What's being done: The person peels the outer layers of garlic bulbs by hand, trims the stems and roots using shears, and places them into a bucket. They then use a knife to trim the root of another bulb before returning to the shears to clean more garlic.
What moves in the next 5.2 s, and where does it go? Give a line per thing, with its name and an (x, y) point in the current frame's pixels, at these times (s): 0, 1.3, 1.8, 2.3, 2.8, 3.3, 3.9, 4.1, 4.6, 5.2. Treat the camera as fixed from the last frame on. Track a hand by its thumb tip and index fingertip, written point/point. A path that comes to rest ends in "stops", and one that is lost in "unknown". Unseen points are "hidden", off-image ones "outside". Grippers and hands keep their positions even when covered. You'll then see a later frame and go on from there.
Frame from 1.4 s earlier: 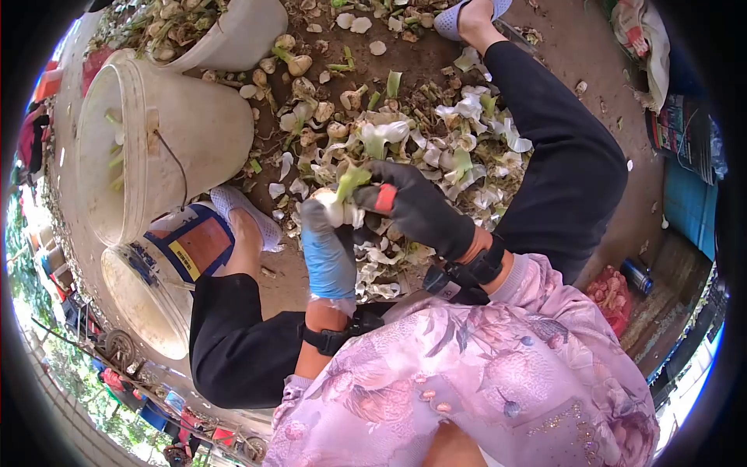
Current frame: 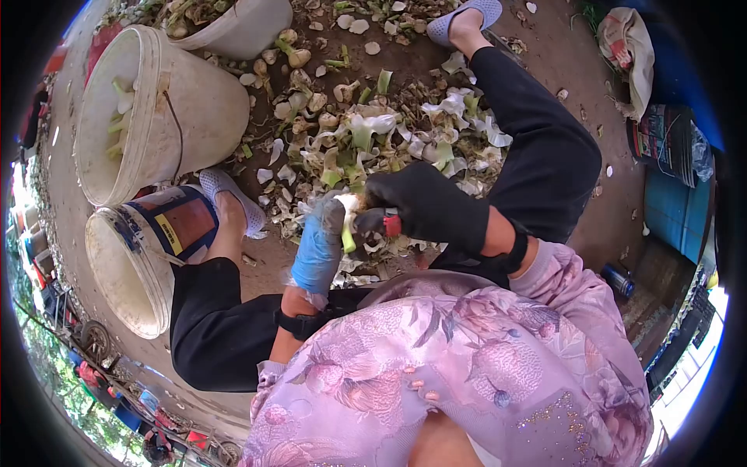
garlic bulb with green stem: hidden hidden (330, 176) (237, 418) (245, 69) (266, 91) (264, 99) (262, 92) (88, 100) hidden
garlic bulb with thick green stem: (299, 57) (299, 57) (299, 57) (299, 57) (299, 57) (299, 57) (299, 57) (299, 57) (299, 57) (273, 108)
left hand: (327, 205)/(353, 200) (327, 182)/(303, 160) (334, 179)/(319, 161) (313, 357)/(173, 340) (252, 80)/(249, 65) (263, 87)/(266, 82) (256, 99)/(259, 86) (245, 96)/(252, 84) (195, 80)/(223, 56) (263, 91)/(251, 77)
right hand: (378, 217)/(380, 203) (334, 116)/(336, 106) (360, 193)/(342, 165) outside/(309, 290) (265, 52)/(261, 50) (283, 92)/(278, 86) (283, 83)/(290, 85) (333, 92)/(334, 82) (311, 61)/(292, 45) (266, 80)/(268, 71)

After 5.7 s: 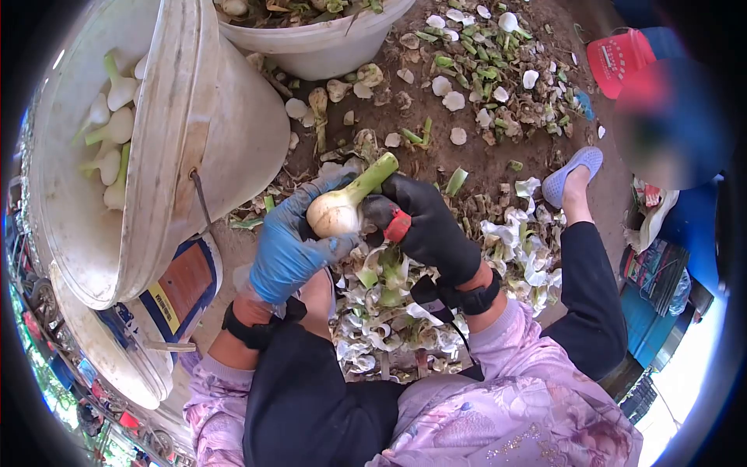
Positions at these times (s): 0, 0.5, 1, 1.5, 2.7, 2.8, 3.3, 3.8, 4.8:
garlic bulb with thick green stem: (335, 214) (328, 192) (326, 224) (327, 213) (52, 328) (62, 210) hidden hidden hidden
garlic bulb with long stem: hidden hidden (383, 180) (383, 180) (383, 180) (379, 178) (350, 166) (336, 191) (334, 211)
left hand: (355, 232)/(345, 172) (334, 198)/(315, 170) (309, 192)/(337, 189) (310, 178)/(331, 181) (120, 331)/(136, 194) (213, 332)/(258, 180) (361, 196)/(344, 140) (351, 209)/(334, 157) (326, 193)/(338, 165)
right hand: (368, 206)/(361, 198) (377, 211)/(358, 200) (428, 248)/(417, 229) (388, 251)/(375, 244) (405, 174)/(403, 155) (381, 153)/(379, 132) (378, 177)/(368, 171) (369, 193)/(369, 184) (371, 217)/(371, 207)

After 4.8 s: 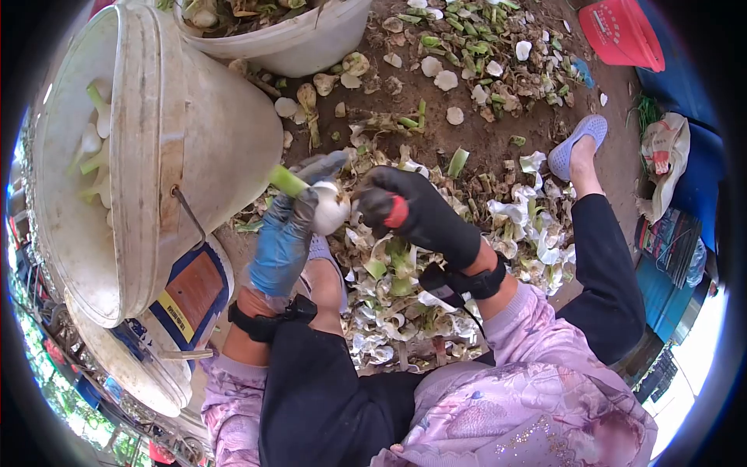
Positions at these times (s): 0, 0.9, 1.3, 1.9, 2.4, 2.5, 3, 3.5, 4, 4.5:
garlic bulb with long stem: (327, 207) (336, 203) (334, 218) (53, 227) hidden hidden hidden hidden hidden hidden
small garlic bulb with stem: (355, 64) (355, 64) (355, 64) (355, 64) (322, 156) (321, 176) (311, 186) (304, 203) (328, 230) (325, 226)
left hand: (312, 191)/(324, 160) (329, 214)/(321, 181) (328, 239)/(335, 212) (166, 316)/(255, 155) (335, 188)/(310, 141) (345, 198)/(320, 151) (325, 201)/(311, 162) (294, 184)/(310, 184) (315, 202)/(336, 204) (301, 207)/(323, 211)
right hand: (364, 210)/(364, 199) (360, 235)/(362, 205) (366, 239)/(368, 227) (376, 105)/(386, 81) (341, 126)/(335, 140) (336, 155)/(333, 167) (335, 175)/(330, 171) (344, 211)/(326, 193) (402, 152)/(404, 138) (349, 247)/(353, 228)

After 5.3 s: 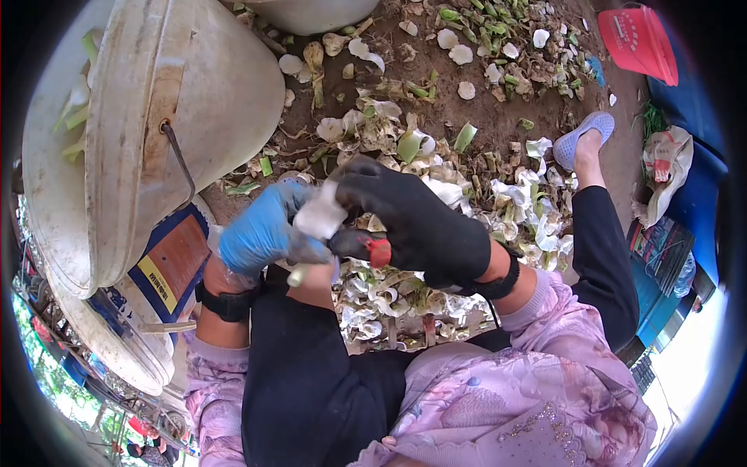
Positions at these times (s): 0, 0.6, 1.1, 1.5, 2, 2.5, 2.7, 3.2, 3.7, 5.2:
garlic bulb with green stem: hidden hidden hidden (467, 185) outside (557, 459) (525, 440) (421, 431) (417, 397) hidden
left hand: (328, 261)/(332, 218) (223, 273)/(346, 159) (348, 166)/(334, 143) (477, 232)/(466, 162) outside outside/(531, 450) (527, 447)/(528, 432) (416, 444)/(435, 407) (385, 412)/(400, 388) (448, 351)/(456, 337)
right hand: (351, 225)/(339, 195) (382, 140)/(380, 114) (358, 131)/(367, 121) (484, 199)/(469, 188) outside (567, 445)/(564, 446) (532, 430)/(523, 436) (503, 393)/(509, 364) (439, 336)/(441, 324) (457, 347)/(468, 331)

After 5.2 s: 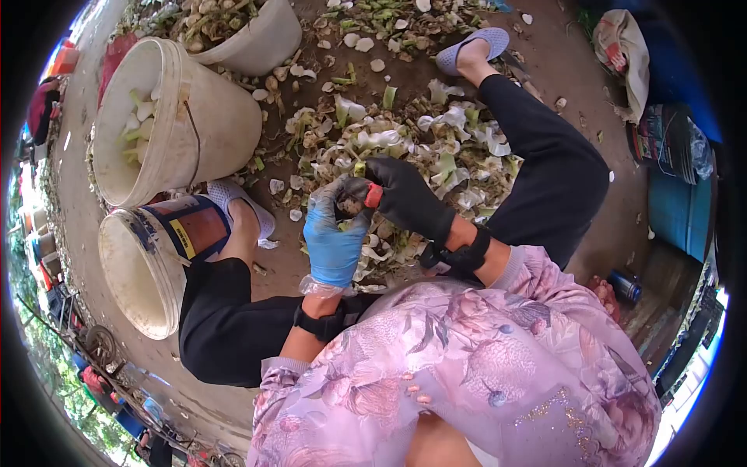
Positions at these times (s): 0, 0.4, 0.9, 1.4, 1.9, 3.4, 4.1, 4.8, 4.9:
garlic bulb with green stem: (351, 198) (360, 207) (340, 205) (298, 209) (343, 203) (333, 219) (138, 114) hidden hidden
garlic bulb with short stem: hidden hidden hidden hidden hidden hidden hidden (360, 169) (340, 155)
left hand: (363, 209)/(348, 180) (376, 220)/(352, 188) (304, 194)/(328, 187) (269, 199)/(284, 185) (305, 205)/(307, 200) (310, 207)/(316, 197) (171, 203)/(204, 170) (292, 192)/(300, 189) (301, 192)/(302, 187)
right hand: (361, 196)/(371, 185) (382, 210)/(379, 201) (380, 218)/(369, 209) (407, 215)/(400, 191) (370, 181)/(367, 179) (372, 192)/(370, 186) (347, 168)/(339, 147) (360, 160)/(355, 150) (350, 151)/(347, 139)

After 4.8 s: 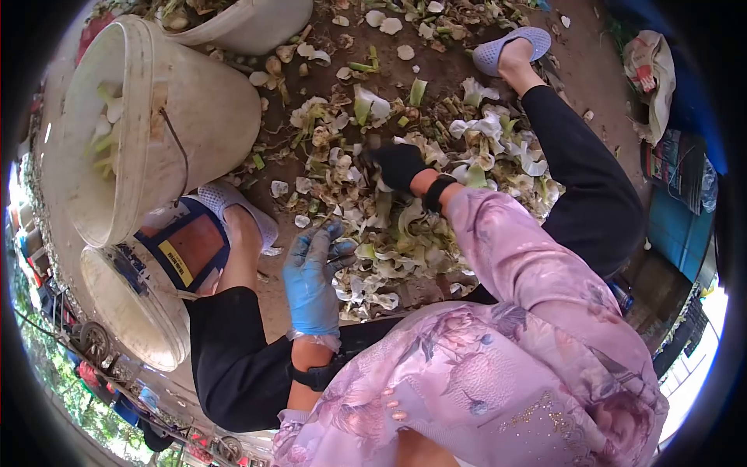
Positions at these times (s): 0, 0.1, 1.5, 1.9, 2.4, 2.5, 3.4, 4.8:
garlic bulb with short stem: (383, 177) (366, 168) (373, 282) (378, 288) (381, 270) (377, 273) (354, 278) (401, 292)
left hand: (320, 235)/(328, 226) (332, 234)/(329, 222) (394, 294)/(366, 244) (394, 302)/(354, 246) (391, 288)/(369, 231) (375, 294)/(365, 229) (312, 266)/(362, 264) (373, 280)/(396, 256)
right hand: (384, 167)/(376, 155) (379, 165)/(374, 147) (424, 282)/(406, 271) (416, 280)/(402, 270) (411, 262)/(405, 246) (412, 266)/(401, 245) (440, 354)/(428, 349) (424, 303)/(413, 268)

